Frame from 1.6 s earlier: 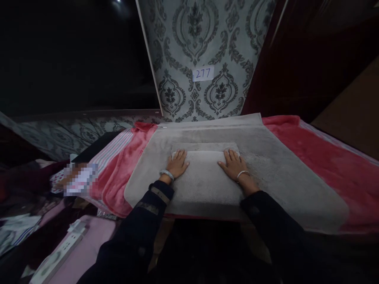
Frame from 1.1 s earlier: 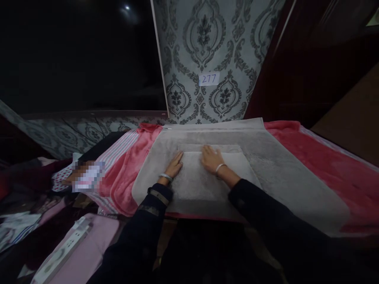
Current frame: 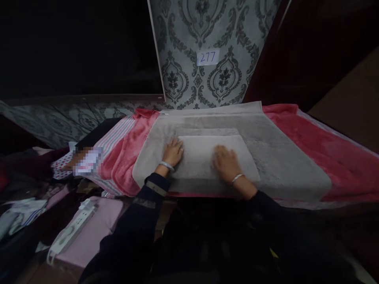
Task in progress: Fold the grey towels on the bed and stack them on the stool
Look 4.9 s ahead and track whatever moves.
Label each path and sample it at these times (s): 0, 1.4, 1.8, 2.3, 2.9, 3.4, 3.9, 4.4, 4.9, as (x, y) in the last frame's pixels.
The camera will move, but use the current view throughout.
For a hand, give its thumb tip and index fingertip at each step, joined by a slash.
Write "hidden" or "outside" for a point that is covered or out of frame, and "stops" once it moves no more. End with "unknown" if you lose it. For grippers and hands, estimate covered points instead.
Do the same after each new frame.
left hand: (181, 149)/(183, 143) (199, 149)/(199, 140) (201, 151)/(198, 142) (227, 185)/(225, 167) (195, 167)/(190, 154) (195, 165)/(189, 154) stops
right hand: (214, 159)/(215, 149) (207, 149)/(208, 139) (222, 144)/(227, 137) (222, 145)/(227, 138) (222, 145)/(227, 138) (189, 150)/(186, 141) (210, 147)/(212, 138) (234, 147)/(237, 140) (234, 166)/(234, 155)

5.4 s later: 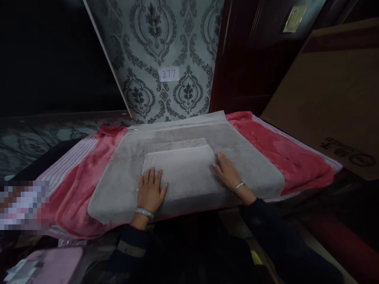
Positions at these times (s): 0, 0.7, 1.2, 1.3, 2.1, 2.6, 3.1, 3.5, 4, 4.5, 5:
left hand: (165, 183)/(161, 171) (164, 183)/(163, 171) (169, 161)/(164, 152) (169, 161)/(164, 152) (151, 157)/(145, 153) (146, 156)/(144, 152) (167, 159)/(166, 151) (166, 158)/(163, 150) (164, 156)/(158, 150) (157, 169)/(154, 159) (148, 178)/(153, 168)
right hand: (212, 164)/(214, 152) (197, 158)/(200, 148) (197, 159)/(201, 150) (197, 159)/(200, 150) (200, 147)/(205, 142) (203, 145)/(207, 142) (173, 151)/(172, 143) (186, 150)/(189, 143) (195, 154)/(197, 144) (188, 168)/(188, 158) (162, 185)/(161, 171)

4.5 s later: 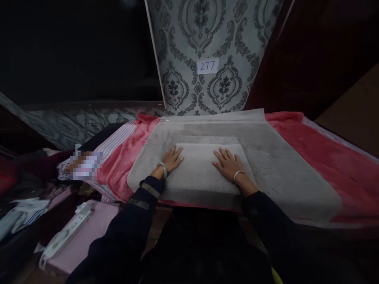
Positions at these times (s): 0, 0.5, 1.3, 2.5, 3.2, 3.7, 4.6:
left hand: (183, 158)/(181, 148) (174, 163)/(180, 156) (173, 163)/(179, 156) (179, 177)/(182, 166) (178, 174)/(181, 166) (195, 148)/(193, 140) (195, 150)/(195, 142)
right hand: (214, 162)/(214, 153) (187, 173)/(187, 160) (240, 181)/(242, 167) (243, 189)/(243, 174) (213, 154)/(215, 145) unknown

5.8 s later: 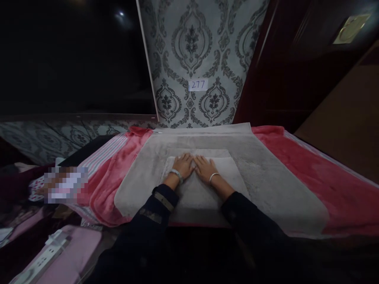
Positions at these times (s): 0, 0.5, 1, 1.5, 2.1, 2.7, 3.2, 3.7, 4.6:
left hand: (193, 166)/(194, 157) (198, 171)/(195, 160) (193, 171)/(191, 161) (177, 191)/(175, 178) (174, 191)/(175, 178) (170, 172)/(174, 162) (174, 174)/(175, 164) stops
right hand: (197, 168)/(195, 158) (205, 169)/(207, 159) (221, 171)/(225, 162) (197, 179)/(197, 167) (216, 196)/(218, 182) (176, 172)/(173, 162) (196, 172)/(198, 162) (232, 173)/(234, 165) (234, 209)/(233, 186)

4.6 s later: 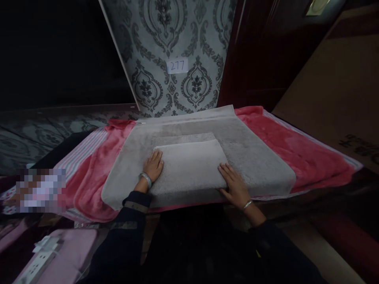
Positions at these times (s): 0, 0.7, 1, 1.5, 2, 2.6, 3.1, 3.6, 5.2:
small grey towel: (188, 164) (190, 163) (189, 163) (193, 151) (187, 160) (189, 162) (189, 162) (189, 162) (187, 165)
left hand: (162, 162)/(162, 153) (153, 194)/(156, 173) (149, 187)/(156, 171) (143, 157)/(147, 152) (153, 132)/(149, 136) (172, 151)/(168, 143) (172, 150)/(169, 143) (175, 152)/(172, 144) (159, 154)/(159, 155)
right hand: (220, 186)/(218, 167) (232, 180)/(225, 162) (227, 174)/(219, 163) (233, 142)/(230, 144) unknown

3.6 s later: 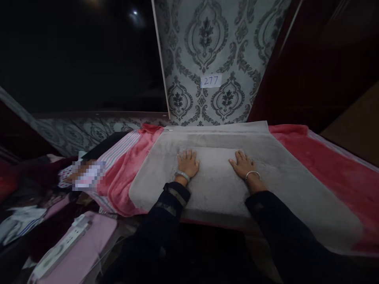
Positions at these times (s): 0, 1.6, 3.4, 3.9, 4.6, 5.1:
left hand: (199, 162)/(196, 153) (183, 161)/(183, 162) (180, 160)/(181, 161) (179, 159)/(181, 161) (175, 188)/(177, 188) (174, 200)/(172, 202)
right hand: (230, 159)/(235, 153) (231, 160)/(236, 154) (193, 160)/(196, 151) (219, 154)/(222, 148) (252, 204)/(256, 189) (267, 214)/(264, 211)

